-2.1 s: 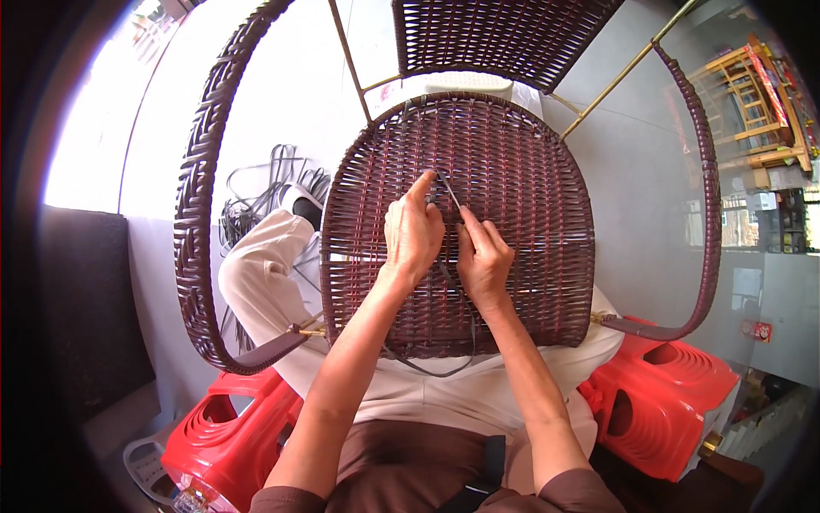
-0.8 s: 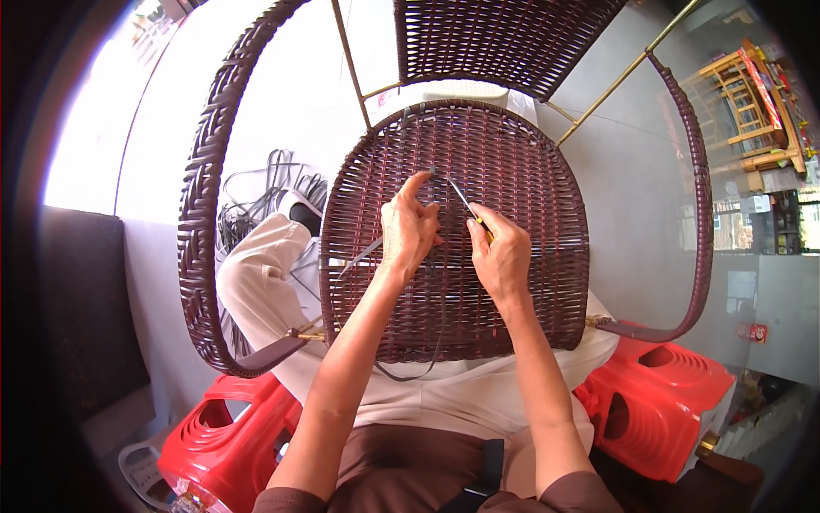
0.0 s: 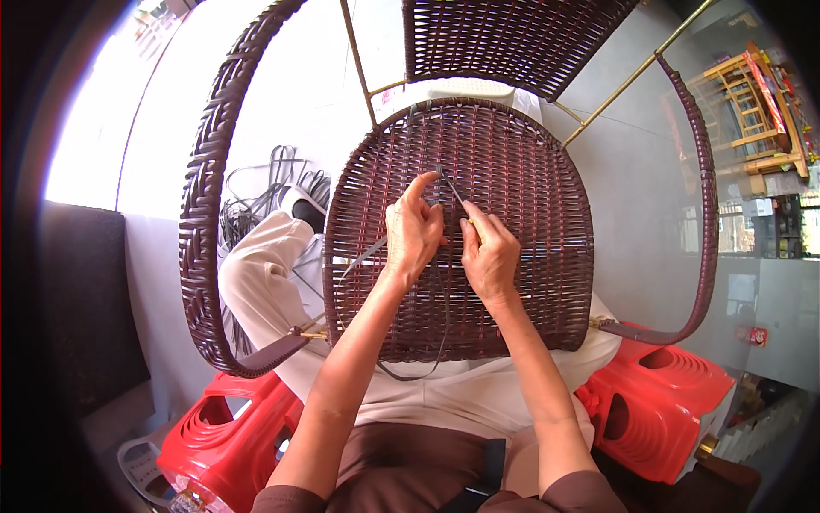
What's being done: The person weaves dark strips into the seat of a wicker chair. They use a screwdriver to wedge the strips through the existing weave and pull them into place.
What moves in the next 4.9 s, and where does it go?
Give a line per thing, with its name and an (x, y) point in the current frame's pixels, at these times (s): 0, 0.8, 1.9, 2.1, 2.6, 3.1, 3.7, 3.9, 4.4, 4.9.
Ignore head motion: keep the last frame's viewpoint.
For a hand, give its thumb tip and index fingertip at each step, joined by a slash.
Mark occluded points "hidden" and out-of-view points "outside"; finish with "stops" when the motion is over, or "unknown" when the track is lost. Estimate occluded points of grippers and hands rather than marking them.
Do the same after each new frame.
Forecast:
yellow and black screwdriver: (466, 212) (469, 212) (471, 216) (477, 220) (534, 213) stops
dark gray weaving strip: (447, 301) (447, 304) (462, 302) (466, 298) (450, 284) (452, 278) (436, 244) (437, 246) (428, 253) (431, 208)
left hand: (436, 208)/(435, 178) (431, 215)/(435, 177) (440, 202)/(427, 180) (443, 200)/(424, 183) (447, 214)/(427, 201) (448, 216)/(432, 206) (439, 255)/(447, 254) (438, 256)/(445, 257) (415, 290)/(427, 292) (424, 226)/(437, 240)
right hand: (465, 222)/(467, 203) (463, 224)/(468, 204) (466, 225)/(471, 204) (477, 229)/(483, 209) (468, 177)/(470, 169) (445, 169)/(451, 167) (488, 69)/(491, 71) (480, 145)/(482, 143) (449, 152)/(453, 157) (510, 35)/(512, 41)

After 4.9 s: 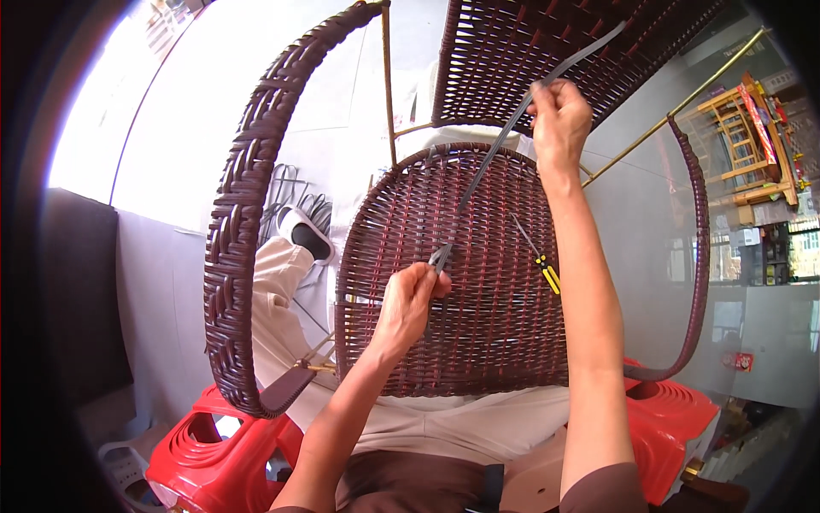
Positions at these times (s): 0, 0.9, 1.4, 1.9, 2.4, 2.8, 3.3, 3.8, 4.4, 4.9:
dark gray weaving strip: (443, 254) (432, 261) (424, 239) (440, 214) (434, 231) (427, 212) (412, 243) (413, 261) (413, 254) (453, 256)
left hand: (435, 271)/(446, 284) (400, 314)/(397, 313) (389, 239)/(393, 249) (443, 190)/(454, 181) (436, 191)/(430, 177) (394, 191)/(389, 182) (393, 262)/(393, 264) (381, 293)/(377, 289) (403, 264)/(402, 256) (419, 254)/(424, 245)
right hand: (531, 85)/(531, 92) (458, 190)/(459, 192) (459, 188)/(458, 195) (459, 188)/(457, 194) (461, 188)/(458, 194) (461, 190)/(459, 195) (459, 189)/(459, 195) (460, 189)/(460, 194) (424, 255)/(427, 245) (476, 259)/(475, 264)

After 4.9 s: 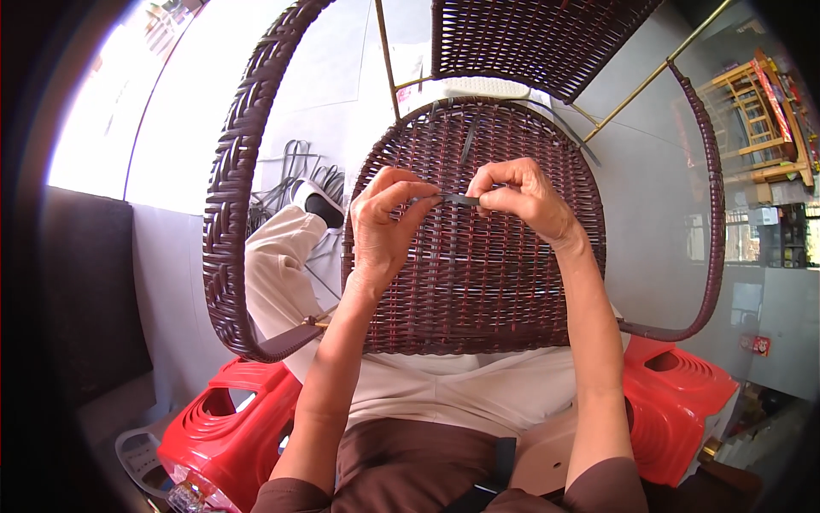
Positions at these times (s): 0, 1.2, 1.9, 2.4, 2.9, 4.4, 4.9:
dark gray weaving strip: (459, 200) (453, 222) (479, 114) (467, 154) (470, 120) (467, 98) (476, 108)
left hand: (426, 201)/(430, 191) (444, 283)/(458, 291) (457, 216)/(466, 219) (458, 220)/(463, 225) (462, 207)/(457, 208) (464, 148)/(456, 146) (470, 152)/(462, 147)
right hand: (482, 200)/(482, 207) (461, 145)/(464, 150) (509, 37)/(508, 45) (461, 151)/(460, 147) (466, 104)/(466, 111) (468, 55)/(471, 64) (478, 76)/(474, 76)

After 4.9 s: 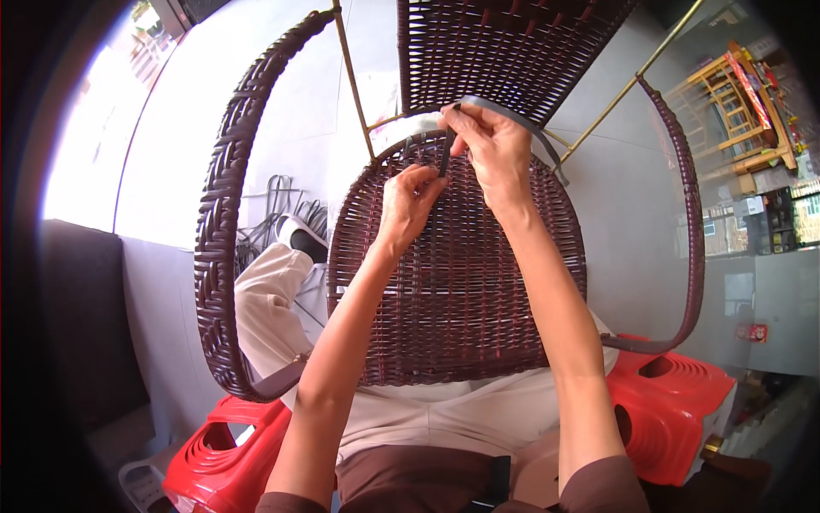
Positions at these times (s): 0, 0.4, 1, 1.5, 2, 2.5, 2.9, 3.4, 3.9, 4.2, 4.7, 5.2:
yellow and black screwdriver: (524, 235) (524, 235) (524, 235) (524, 235) (524, 235) (528, 227) (444, 191) (428, 278) (483, 353) (528, 277) (469, 226) (465, 229)
dark gray weaving strip: (448, 144) (504, 225) (502, 332) (482, 338) (442, 327) (409, 324) (398, 323) (377, 299) (445, 324) (449, 327) (446, 324) (442, 325)
left hand: (445, 185)/(438, 181) (465, 266)/(466, 256) (437, 385)/(438, 371) (405, 399)/(407, 383) (456, 280)/(457, 282) (413, 256)/(421, 264) (410, 263)/(415, 269) (391, 163)/(400, 172) (436, 200)/(441, 210) (438, 206)/(443, 219) (433, 207)/(440, 220) unknown
right hand: (447, 114)/(443, 114) (516, 215)/(511, 213) (607, 229)/(596, 229) (532, 251)/(521, 258) (449, 308)/(445, 314) (526, 238)/(537, 220) (425, 197)/(428, 180) (434, 274)/(425, 261) (492, 354)/(483, 323) (519, 287)/(522, 253) (472, 238)/(468, 218) (468, 241)/(465, 221)

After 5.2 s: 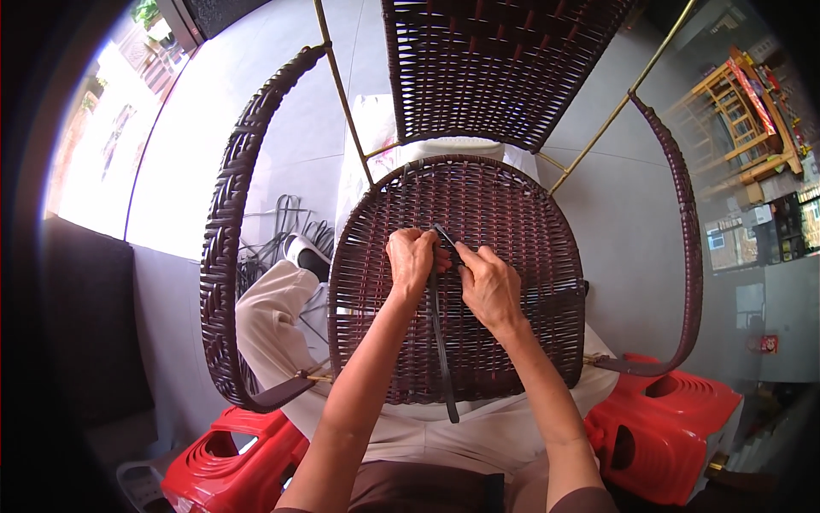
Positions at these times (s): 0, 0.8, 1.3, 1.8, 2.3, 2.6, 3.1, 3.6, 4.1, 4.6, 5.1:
yellow and black screwdriver: (460, 254) (453, 251) (454, 250) (454, 248) (454, 248) (464, 250) (461, 245) (454, 246) (453, 246) (464, 250) (464, 236)
dark gray weaving strip: (439, 346) (432, 347) (425, 349) (443, 352) (427, 367) (472, 337) (482, 338) (480, 339) (484, 342) (487, 336) (483, 333)
right hand: (465, 265)/(462, 246) (464, 273)/(457, 246) (460, 268)/(458, 246) (463, 272)/(458, 246) (459, 268)/(457, 245) (466, 265)/(468, 244) (461, 253)/(459, 236) (462, 268)/(459, 242) (462, 263)/(458, 241) (467, 270)/(468, 249) (463, 239)/(463, 222)

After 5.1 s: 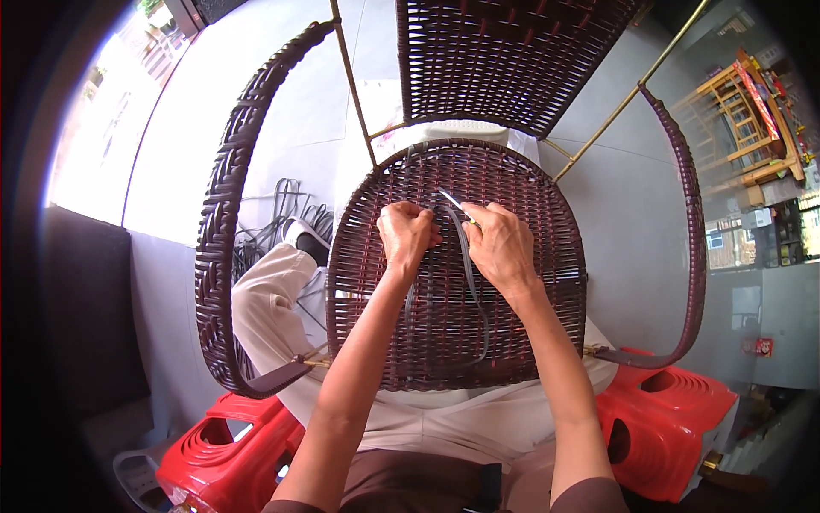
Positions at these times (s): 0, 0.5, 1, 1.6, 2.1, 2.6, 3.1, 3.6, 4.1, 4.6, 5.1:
yellow and black screwdriver: (470, 219) (464, 222) (457, 223) (457, 224) (456, 224) (456, 221) (535, 208) (460, 250) (482, 191) (448, 176) (474, 158)
dark gray weaving strip: (484, 321) (485, 322) (480, 329) (489, 319) (487, 320) (487, 319) (502, 292) (460, 315) (464, 304) (466, 301) (473, 287)
left hand: (429, 209)/(429, 217) (430, 210)/(432, 218) (430, 210)/(431, 218) (430, 209)/(431, 217) (430, 204)/(431, 212) (432, 213)/(433, 221) (433, 209)/(436, 219) (434, 208)/(436, 219) (436, 216)/(430, 221) (437, 220)/(430, 221) (415, 255)/(414, 261)
right hand: (467, 224)/(468, 207) (467, 231)/(467, 217) (461, 243)/(462, 218) (462, 242)/(461, 222) (463, 244)/(461, 221) (459, 241)/(460, 221) (517, 210)/(523, 219) (436, 269)/(446, 265) (461, 195)/(465, 201) (434, 193)/(441, 185) (455, 159)/(459, 162)

